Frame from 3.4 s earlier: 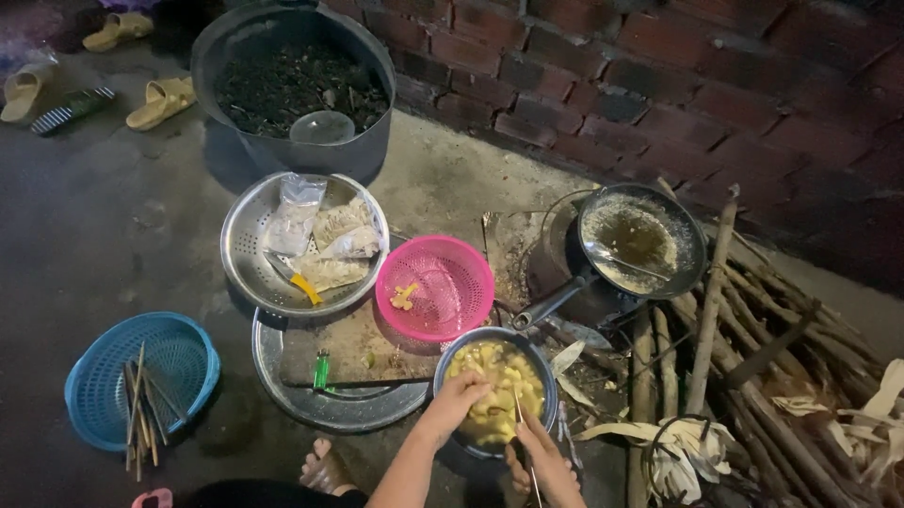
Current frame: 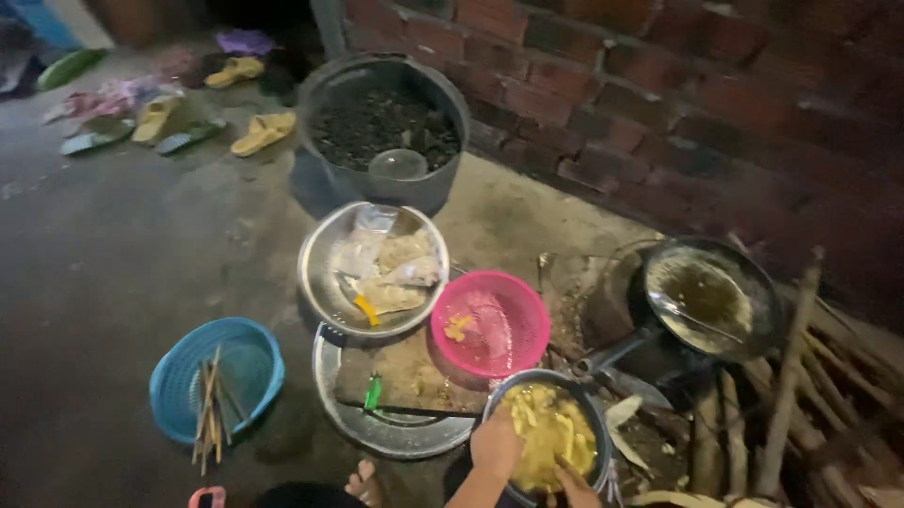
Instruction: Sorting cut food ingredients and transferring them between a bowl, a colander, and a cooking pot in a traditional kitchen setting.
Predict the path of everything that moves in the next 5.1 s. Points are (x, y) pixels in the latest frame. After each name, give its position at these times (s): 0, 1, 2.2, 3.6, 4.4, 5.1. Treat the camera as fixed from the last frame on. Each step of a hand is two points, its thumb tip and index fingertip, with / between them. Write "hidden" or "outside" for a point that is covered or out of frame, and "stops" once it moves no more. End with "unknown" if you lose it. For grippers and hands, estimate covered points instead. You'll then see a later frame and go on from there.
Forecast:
metal kitchen knife: hidden (548, 478) hidden (578, 476) (571, 475) (566, 475)
large knobby ginger piece: hidden (519, 394) (502, 299) stops
left hand: (517, 437)/(506, 420) (521, 418)/(508, 400) (531, 437)/(526, 414) (541, 440)/(551, 423) (534, 418)/(540, 419) (540, 422)/(546, 427)
right hand: (557, 470)/(555, 460) (545, 487)/(551, 481) (561, 477)/(559, 465) (577, 455)/(567, 436) (570, 457)/(566, 436) (566, 459)/(560, 442)

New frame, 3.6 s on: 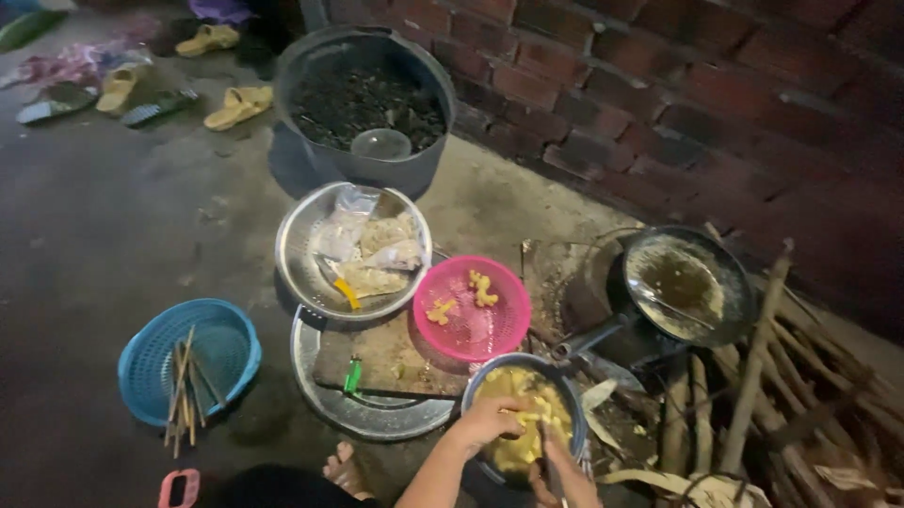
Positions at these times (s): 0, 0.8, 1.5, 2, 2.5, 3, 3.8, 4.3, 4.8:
left hand: (517, 429)/(526, 413) (510, 407)/(516, 408) (516, 411)/(521, 416) (512, 421)/(519, 420) (515, 423)/(521, 425) (515, 418)/(513, 407) (512, 415)/(510, 400) (511, 418)/(510, 405) (515, 419)/(508, 408)
right hand: (551, 443)/(541, 425) (544, 446)/(540, 425) (540, 448)/(535, 430) (534, 452)/(544, 424) (531, 452)/(536, 426) (534, 447)/(534, 421) (537, 449)/(534, 428) (544, 447)/(542, 426) (547, 440)/(540, 418)

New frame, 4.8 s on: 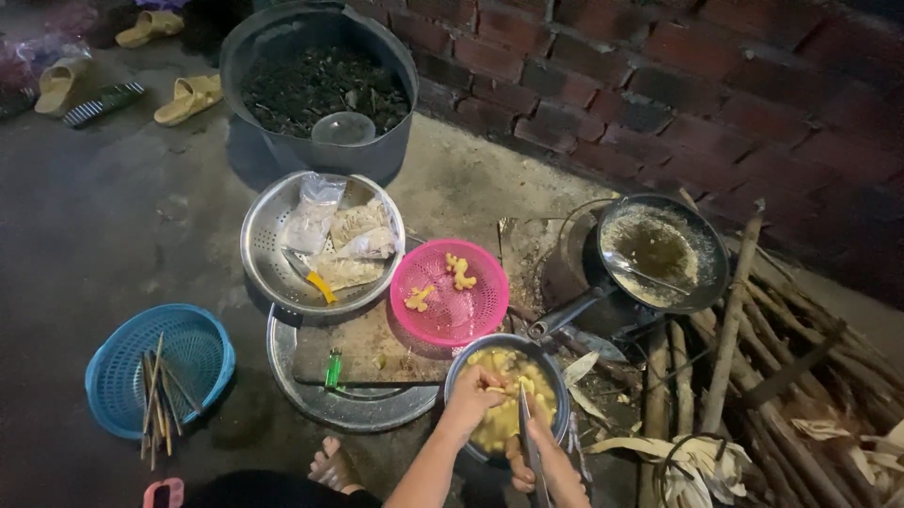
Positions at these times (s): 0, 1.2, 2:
left hand: (500, 398)/(493, 388) (503, 403)/(504, 387) (500, 387)/(509, 366)
right hand: (533, 417)/(526, 396) (533, 422)/(533, 400) (537, 421)/(518, 442)

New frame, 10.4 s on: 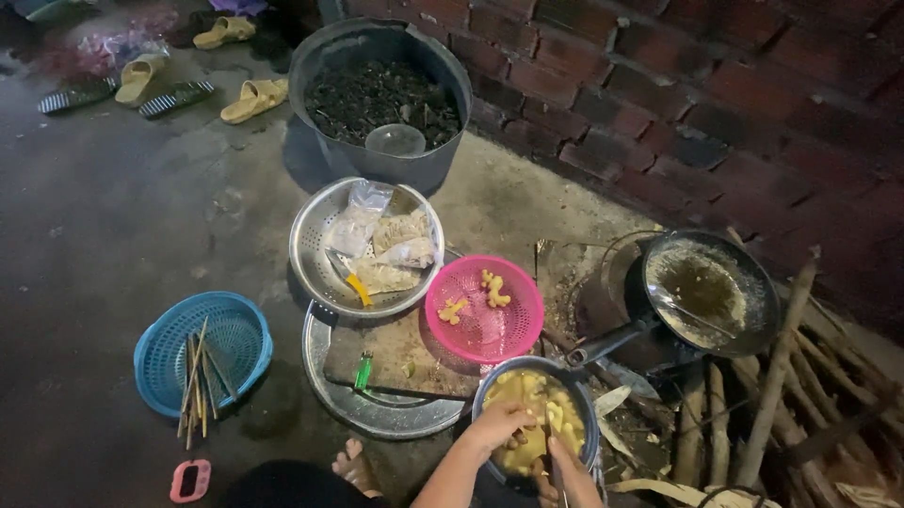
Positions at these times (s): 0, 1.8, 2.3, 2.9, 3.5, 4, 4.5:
metal kitchen knife: (552, 452) hidden hidden (542, 448) (549, 465) (526, 467) (532, 459)

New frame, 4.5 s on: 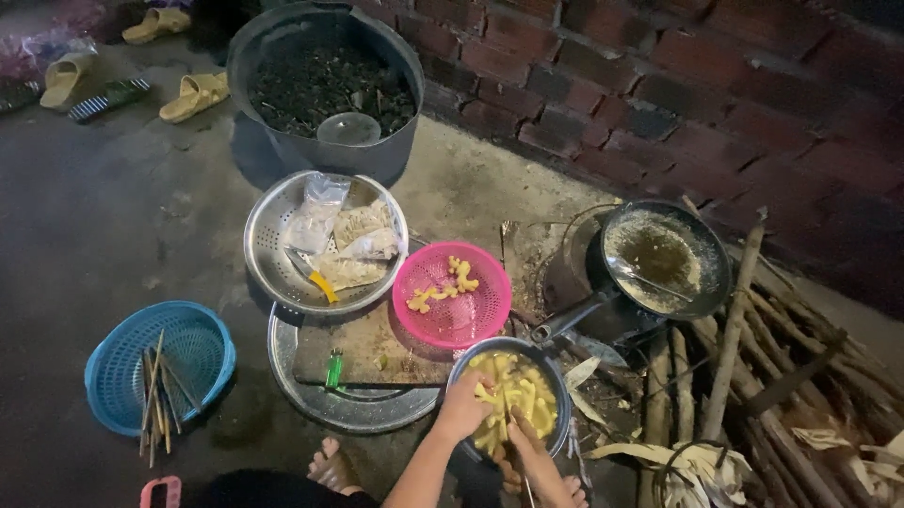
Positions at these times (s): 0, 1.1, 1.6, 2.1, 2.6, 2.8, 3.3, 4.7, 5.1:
metal kitchen knife: (514, 437) (535, 436) (533, 433) (530, 438) (527, 437) (530, 430) (537, 431) (532, 436) (541, 446)
branched ginger piece: (487, 394) (496, 400) (501, 400) (505, 400) (501, 399) (503, 399) hidden (446, 347) (438, 285)
left hand: (485, 410)/(489, 386) (491, 417)/(503, 397) (500, 413)/(504, 392) (502, 413)/(499, 396) (501, 404)/(505, 397) (500, 402)/(506, 401) (508, 410)/(516, 403) (449, 351)/(457, 359) (466, 363)/(473, 356)
right hand: (513, 423)/(511, 409) (537, 416)/(517, 435) (537, 416)/(514, 447) (531, 415)/(514, 418) (529, 421)/(516, 422) (533, 419)/(514, 444) (538, 420)/(526, 420) (534, 426)/(520, 427) (540, 429)/(527, 420)

